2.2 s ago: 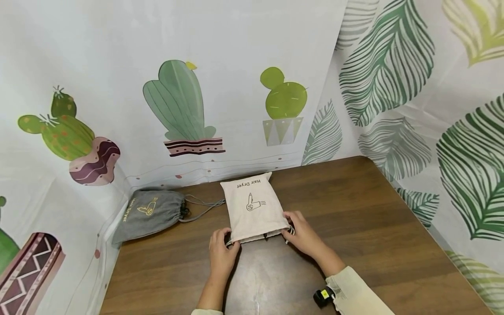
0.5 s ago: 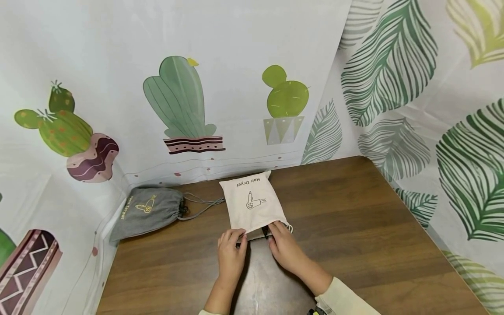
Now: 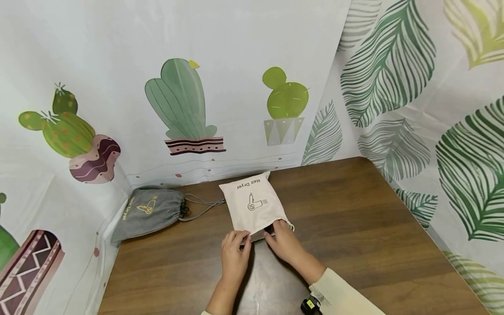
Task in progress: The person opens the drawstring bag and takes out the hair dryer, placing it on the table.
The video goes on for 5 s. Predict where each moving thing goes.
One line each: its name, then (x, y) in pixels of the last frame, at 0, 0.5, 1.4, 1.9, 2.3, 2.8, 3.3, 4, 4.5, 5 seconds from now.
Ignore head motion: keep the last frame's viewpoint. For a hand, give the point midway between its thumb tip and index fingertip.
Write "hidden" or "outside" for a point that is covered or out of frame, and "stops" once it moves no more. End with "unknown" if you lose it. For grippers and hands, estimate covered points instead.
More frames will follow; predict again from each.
beige drawstring bag: (254, 205) (255, 206) (255, 213) (256, 215) (257, 216) (258, 221) (258, 222) stops
left hand: (252, 236) (258, 239) (248, 232) (222, 227) (218, 222) (220, 221) (220, 223) (217, 224) (214, 224) (212, 224)
right hand: (270, 228) (274, 227) (277, 229) (281, 223) (284, 221) stops

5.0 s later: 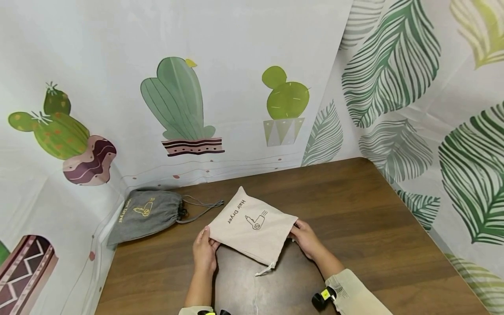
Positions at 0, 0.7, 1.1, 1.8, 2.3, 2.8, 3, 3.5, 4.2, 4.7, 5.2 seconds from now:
beige drawstring bag: (254, 226) (252, 226) (250, 225) (247, 225) (247, 229) (247, 234) (248, 234) (245, 243) stops
left hand: (210, 226) (208, 227) (206, 227) (203, 227) (205, 227) (211, 229) (216, 231) (218, 232) (218, 234) (217, 234) (213, 232)

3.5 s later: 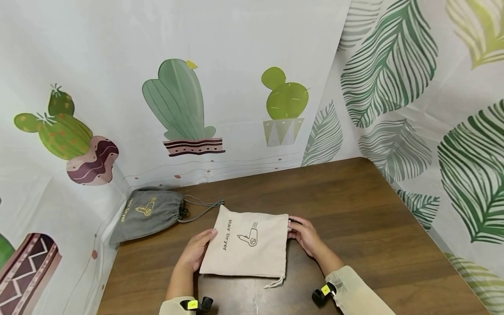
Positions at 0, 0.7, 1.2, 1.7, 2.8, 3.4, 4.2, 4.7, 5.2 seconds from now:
beige drawstring bag: (246, 242) (245, 243) (245, 243) (242, 242) (238, 240) stops
left hand: (219, 231) (218, 234) (217, 233) (213, 232) (208, 231) stops
right hand: (288, 222) (286, 222) (287, 221) (287, 221) (289, 219) (289, 219) (292, 217) (294, 215) (298, 214)

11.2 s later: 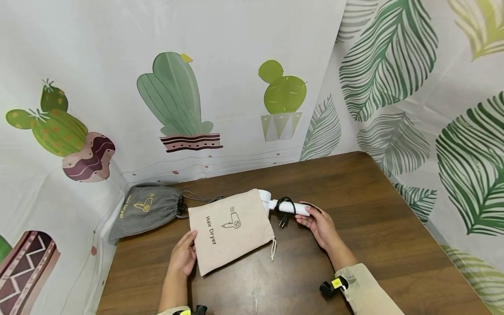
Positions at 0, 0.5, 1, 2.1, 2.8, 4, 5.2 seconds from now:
white hair dryer with black cord: (276, 205) (275, 208) (275, 208) (275, 209) (276, 205) (280, 198) (283, 194)
right hand: (306, 206) (303, 213) (300, 215) (294, 222) (295, 218) (301, 214) (306, 211)

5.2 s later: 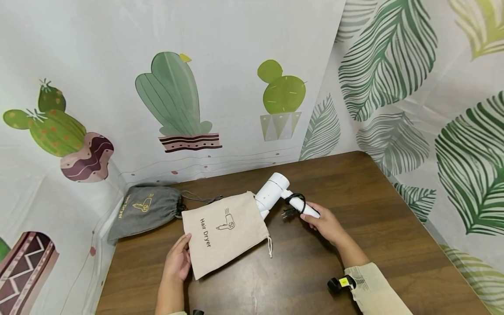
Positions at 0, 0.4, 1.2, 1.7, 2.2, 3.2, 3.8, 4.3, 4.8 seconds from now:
beige drawstring bag: (224, 232) (222, 233) (218, 237) (214, 240) (207, 244) (191, 256) (179, 261) (169, 265) (161, 268)
white hair dryer with black cord: (283, 194) (283, 193) (285, 191) (287, 188) (295, 183) (307, 178) (313, 176) stops
left hand: (192, 234) (190, 236) (185, 239) (180, 242) (173, 248) (158, 259) (146, 264) (132, 267) (120, 273)
right hand: (305, 211) (306, 210) (308, 208) (309, 206) (314, 203) (323, 198) (327, 194) stops

